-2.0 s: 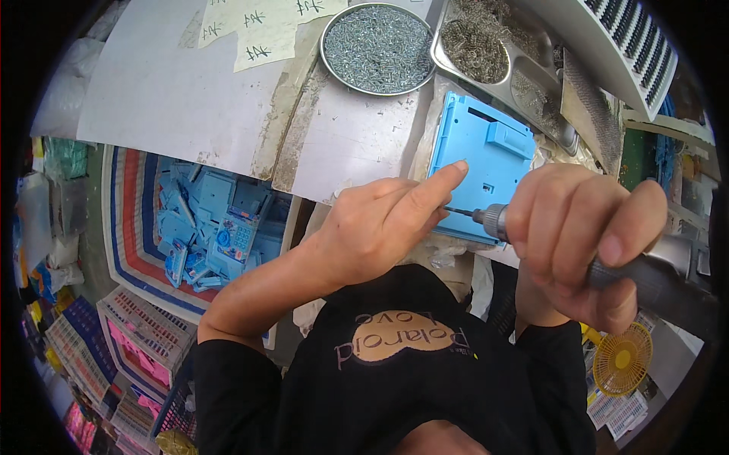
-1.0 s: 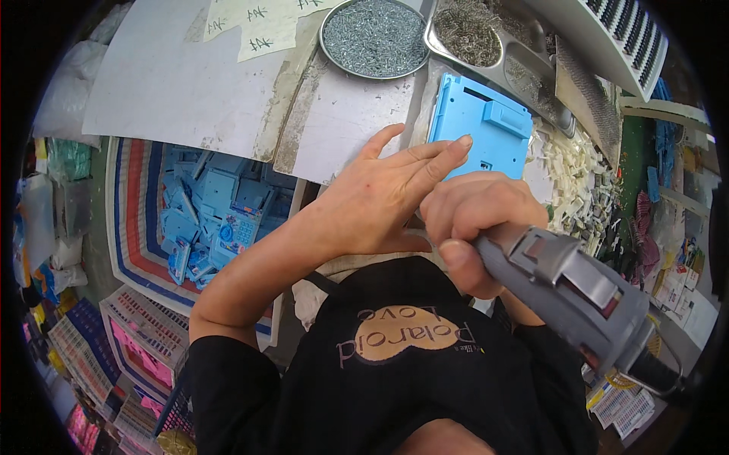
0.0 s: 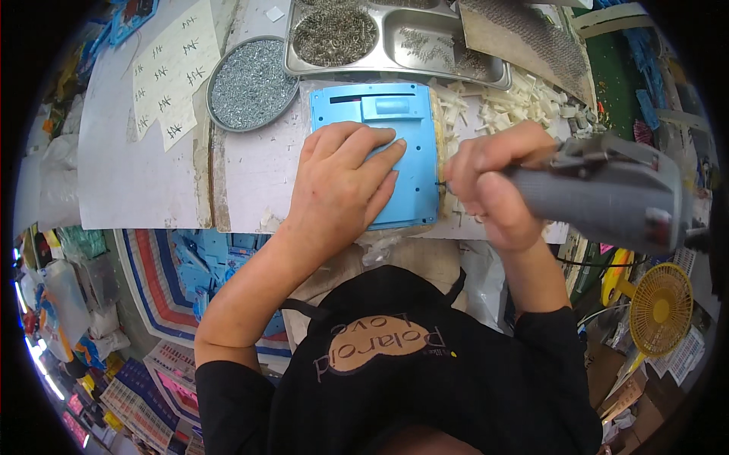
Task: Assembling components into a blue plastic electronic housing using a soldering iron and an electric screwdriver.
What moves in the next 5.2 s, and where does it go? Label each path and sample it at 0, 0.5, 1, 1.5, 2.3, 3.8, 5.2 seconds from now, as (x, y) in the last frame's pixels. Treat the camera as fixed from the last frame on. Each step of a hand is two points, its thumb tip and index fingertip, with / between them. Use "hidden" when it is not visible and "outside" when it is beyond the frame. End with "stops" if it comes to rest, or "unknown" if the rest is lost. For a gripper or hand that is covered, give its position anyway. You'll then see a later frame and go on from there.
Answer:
closed blue plastic housing: (376, 154) (88, 202) hidden hidden hidden hidden hidden
grey electric screwdriver: (581, 196) (681, 180) (662, 125) (666, 129) outside stops
open blue housing with brown circuit board: hidden (118, 19) (118, 19) (130, 22) (223, 131) (371, 155) (374, 156)
left hand: (385, 180)/(397, 147) (95, 262)/(95, 259) (115, 166)/(93, 182) (159, 8)/(138, 12) (168, 287)/(174, 83) (337, 241)/(334, 235) (334, 247)/(333, 234)
right hand: (514, 177)/(509, 146) (662, 170)/(648, 117) (622, 106)/(600, 48) (640, 139)/(664, 113) (295, 204)/(282, 115) (381, 236)/(371, 214) outside

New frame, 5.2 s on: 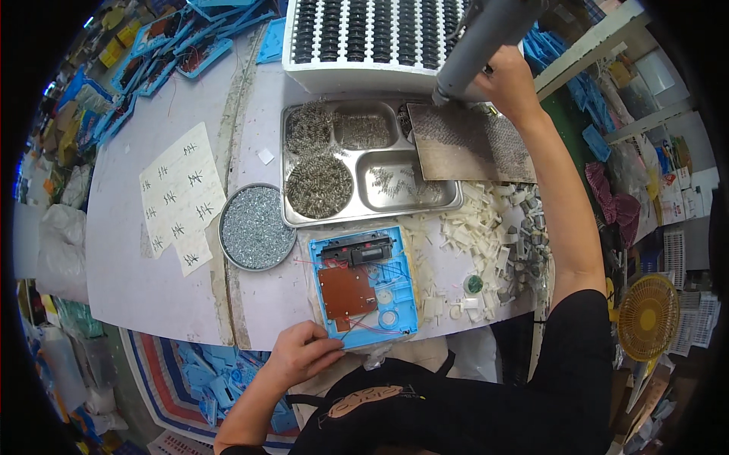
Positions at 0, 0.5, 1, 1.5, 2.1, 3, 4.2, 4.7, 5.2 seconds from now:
small white plastic piece: hidden hidden hidden hidden (463, 253) (485, 222) (440, 173) (433, 184) (439, 187)
small tangle of metal springs: hidden hidden hidden hidden hidden hidden (389, 157) (383, 152) (402, 178)
left hand: (340, 354)/(338, 345) (336, 348)/(338, 339) (339, 349)/(338, 339) (336, 353)/(336, 340) (404, 183)/(400, 178) (405, 179)/(404, 166) (383, 151)/(378, 147) (382, 151)/(360, 174) (401, 174)/(382, 195)
right hand: (471, 65)/(468, 53) (523, 50)/(522, 44) (399, 316)/(395, 307) (452, 306)/(440, 298) (470, 257)/(464, 247) (465, 228)/(468, 225) (419, 172)/(422, 168) (419, 178)/(417, 163) (402, 189)/(396, 192)

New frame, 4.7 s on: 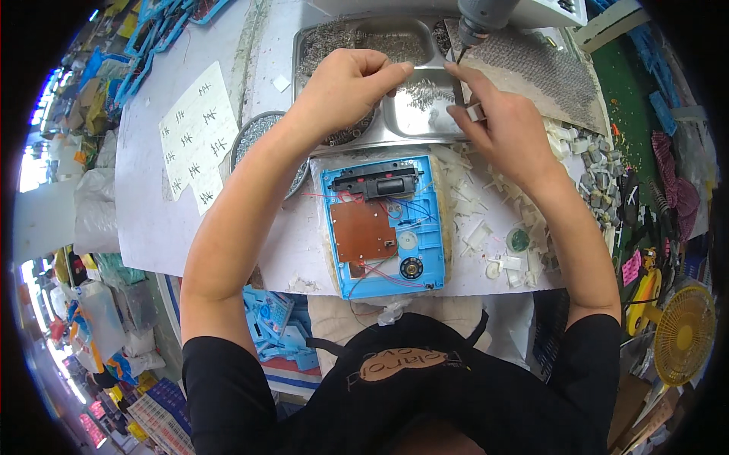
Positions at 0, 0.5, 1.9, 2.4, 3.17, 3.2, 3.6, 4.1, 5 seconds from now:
small white plastic piece: (475, 111) (479, 113) (494, 127) (517, 98) (502, 126) (503, 125) (490, 126) (496, 129) (509, 135)
small tangle of metal springs: (410, 71) (431, 98) (449, 108) (472, 77) (457, 107) (458, 107) (452, 105) (471, 114) (449, 107)
left hand: (409, 68)/(383, 96) (429, 93)/(407, 119) (439, 94)/(430, 118) (424, 100)/(405, 117) (444, 85)/(428, 117) (443, 82)/(425, 112) (445, 82)/(418, 119) (458, 117)/(437, 117) (442, 115)/(440, 105)
right hand: (458, 104)/(456, 86) (430, 111)/(425, 117) (449, 126)/(451, 106) (467, 89)/(468, 66) (456, 117)/(458, 102) (457, 117)/(459, 100) (451, 112)/(458, 103) (453, 120)/(456, 104) (466, 105)/(457, 126)

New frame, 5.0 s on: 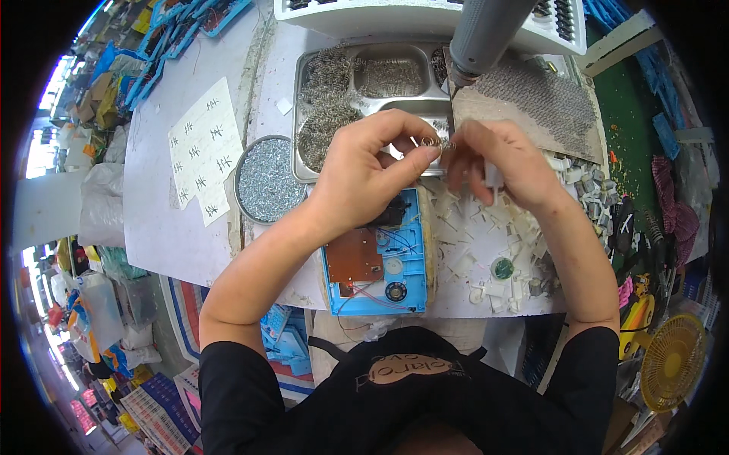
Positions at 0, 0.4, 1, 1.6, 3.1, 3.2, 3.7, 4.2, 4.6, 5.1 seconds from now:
small white plastic piece: (492, 173) (469, 157) (458, 153) hidden hidden hidden hidden hidden hidden hidden
small tangle of metal springs: (436, 143) (424, 144) (410, 151) (409, 131) (412, 137) (412, 136) (413, 135) (417, 126) (379, 127) hidden
left hand: (429, 151)/(429, 141) (403, 145)/(409, 163) (392, 147)/(392, 168) (398, 139)/(399, 154) (405, 148)/(403, 156) (411, 156)/(408, 154) (413, 146)/(411, 152) (414, 134)/(407, 147) (382, 107)/(387, 137) (436, 171)/(431, 156)
right hand: (450, 144)/(444, 162) (425, 151)/(432, 139) (416, 151)/(419, 146) (416, 123)/(433, 151) (415, 128)/(421, 129) (410, 128)/(419, 154) (415, 137)/(430, 159) (413, 118)/(437, 156) (422, 133)/(434, 121) (495, 200)/(487, 188)

